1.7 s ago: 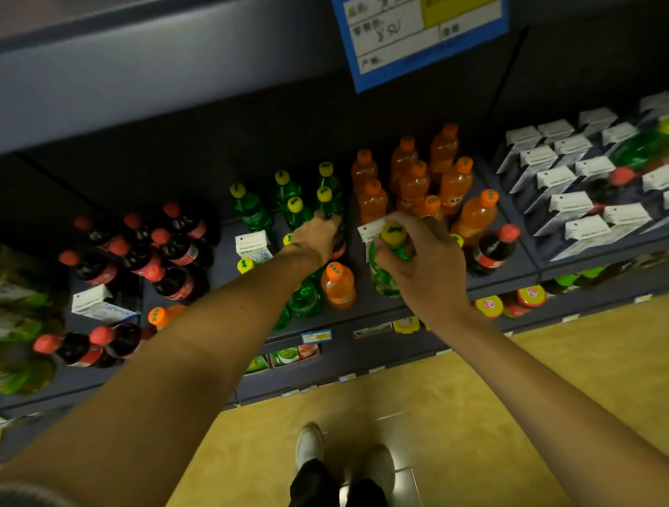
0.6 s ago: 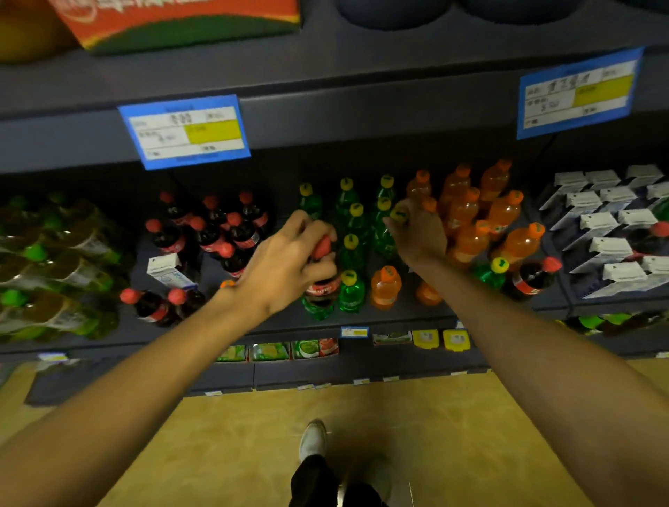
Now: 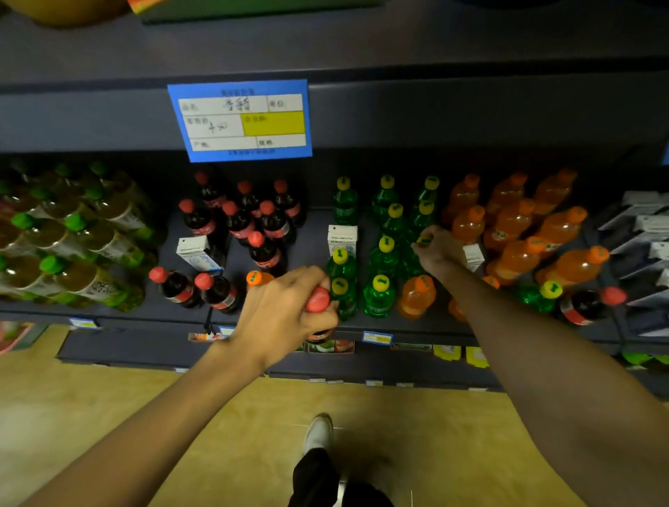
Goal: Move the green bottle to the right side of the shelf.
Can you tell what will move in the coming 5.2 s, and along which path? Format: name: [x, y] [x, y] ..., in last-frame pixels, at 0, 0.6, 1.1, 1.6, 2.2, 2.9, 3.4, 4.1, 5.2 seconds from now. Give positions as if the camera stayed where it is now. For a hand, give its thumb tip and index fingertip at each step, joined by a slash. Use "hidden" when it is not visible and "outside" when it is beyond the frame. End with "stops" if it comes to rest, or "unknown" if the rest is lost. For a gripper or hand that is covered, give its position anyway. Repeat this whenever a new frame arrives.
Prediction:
cola bottle with red cap: [319, 322] [294, 327] [181, 261] [201, 233] [231, 257] stops
small white milk carton: [201, 254] [201, 254] [201, 254] [201, 254] [201, 254] [201, 254] [205, 254] [189, 236] [210, 315]
left hand: [335, 308]/[322, 293] [301, 312]/[281, 299] [158, 232]/[138, 226] [174, 216]/[175, 202] [208, 242]/[221, 235] [172, 249]/[184, 231] [185, 254]/[194, 235] [171, 234]/[176, 208] [156, 309]/[178, 277]
right hand: [412, 244]/[421, 234] [402, 226]/[408, 214] [311, 239]/[311, 231] [248, 242]/[251, 232] [212, 253]/[213, 243] [181, 241]/[182, 232] [184, 262]/[181, 253] [165, 259]/[159, 251] [224, 296]/[225, 284]

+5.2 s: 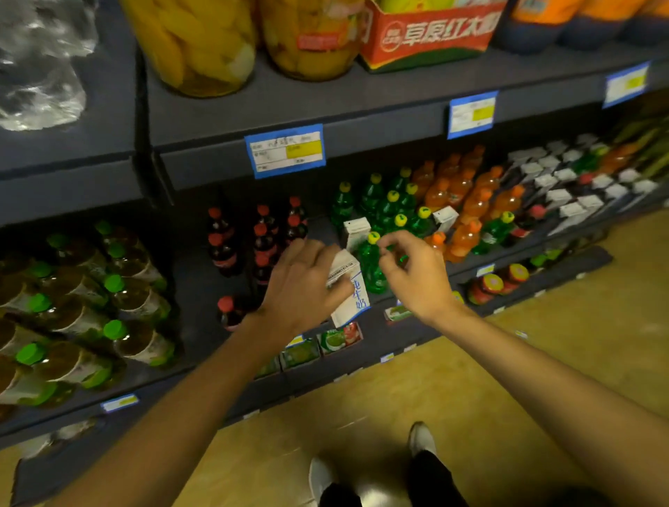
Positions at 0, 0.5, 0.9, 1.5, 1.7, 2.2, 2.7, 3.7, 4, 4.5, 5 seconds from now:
small white milk carton: [347, 287] [523, 279] outside outside outside outside outside outside [654, 144] [621, 156] [622, 156]
cola bottle with red cap: [580, 185] [580, 185] [580, 185] [580, 185] [580, 185] [580, 185] [579, 183] [661, 156] [666, 170] [660, 175] [668, 176]
left hand: [342, 278]/[329, 260] [476, 295]/[454, 273] [614, 297]/[586, 274] [655, 243]/[628, 224] [647, 216]/[620, 201] [635, 189]/[609, 175] [629, 170]/[603, 157] [627, 158]/[614, 141] [611, 166]/[600, 152] [585, 185]/[577, 174] [593, 187]/[582, 174]
right hand: [384, 253]/[378, 247] [519, 252]/[514, 246] outside outside outside [645, 165]/[640, 163] [581, 180]/[575, 171] [662, 144]/[661, 137] [666, 161]/[664, 154] [661, 167]/[659, 162] outside/[664, 165]

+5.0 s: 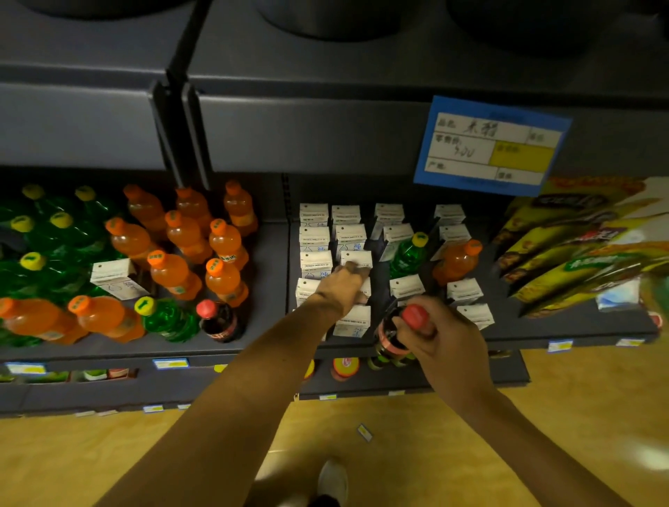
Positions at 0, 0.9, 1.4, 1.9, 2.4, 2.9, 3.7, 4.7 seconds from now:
cola bottle with red cap: [398, 332] [66, 382] outside outside outside outside outside outside
left hand: [364, 295]/[368, 269] [64, 378]/[65, 370] outside outside outside outside outside outside
right hand: [396, 322]/[403, 309] [22, 360]/[50, 345] outside outside outside outside outside outside

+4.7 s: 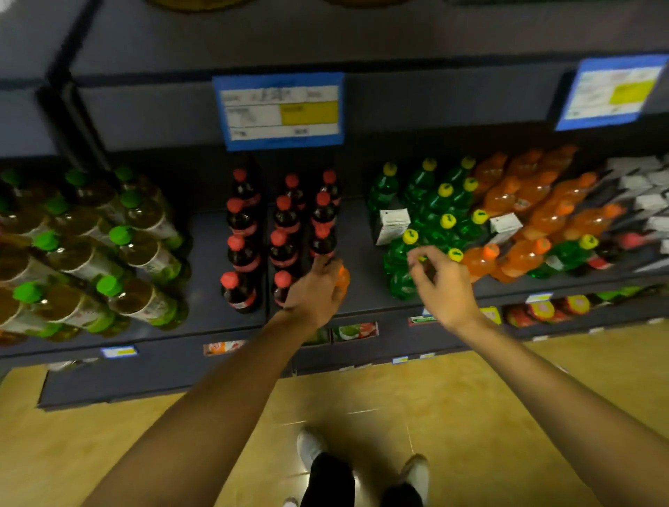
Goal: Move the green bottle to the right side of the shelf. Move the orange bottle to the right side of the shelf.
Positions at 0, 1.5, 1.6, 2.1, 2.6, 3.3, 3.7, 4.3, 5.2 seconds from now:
orange soda bottle: [340, 280] [506, 384] [518, 386] [571, 334] [610, 300] [612, 287] [598, 285] [614, 263] [606, 255]
cola bottle with red cap: [612, 251] [612, 251] [612, 251] [612, 251] [612, 251] [619, 251] [620, 257] outside outside
left hand: [335, 288]/[337, 264] [566, 363]/[533, 351] [584, 364]/[551, 350] [646, 313]/[616, 303] outside/[652, 259] outside/[647, 255] outside/[630, 256] outside/[651, 242] [652, 245]/[634, 238]
right hand: [413, 262]/[408, 259] outside outside outside outside [637, 243]/[631, 230] [630, 252]/[632, 245] outside outside

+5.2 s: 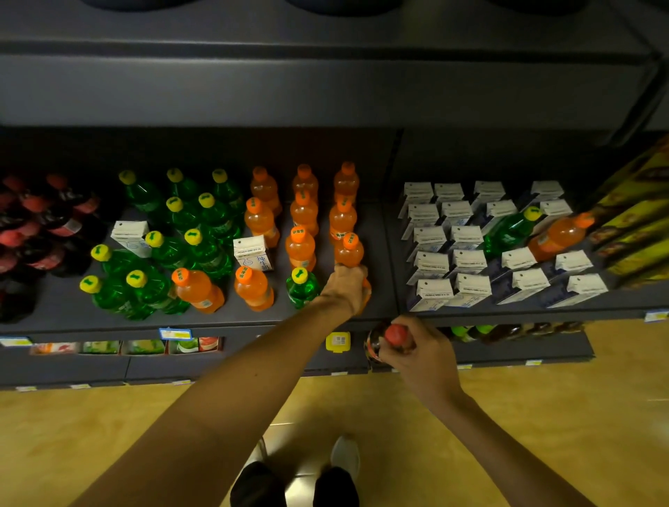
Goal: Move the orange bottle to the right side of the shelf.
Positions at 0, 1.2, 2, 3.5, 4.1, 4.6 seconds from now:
cola bottle with red cap: [384, 343] [223, 356] outside outside stops
left hand: [364, 286]/[362, 276] [171, 329]/[166, 335] outside outside outside [84, 335]/[89, 337]
right hand: [380, 343]/[391, 328] [196, 355]/[213, 339] outside outside/[5, 323] [82, 364]/[91, 356] [179, 340]/[188, 335]

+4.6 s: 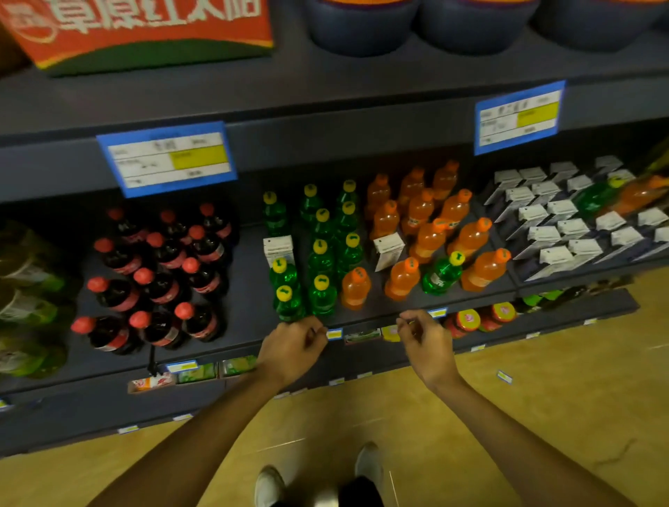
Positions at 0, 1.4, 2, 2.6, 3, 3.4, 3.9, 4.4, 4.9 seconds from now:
small white milk carton: [279, 251] [283, 249] [250, 244] [351, 326] [559, 394] [653, 392] [663, 290] [666, 246] [641, 227]
left hand: [323, 331]/[321, 333] [273, 255]/[280, 237] [243, 247]/[244, 224] [347, 322]/[353, 288] [577, 397]/[571, 361] outside/[657, 362] outside/[663, 267] outside/[655, 221] [668, 221]/[629, 207]
right hand: [401, 323]/[402, 318] [362, 298]/[358, 293] [338, 297]/[333, 292] [442, 327]/[437, 324] outside outside outside outside [617, 178]/[617, 165]

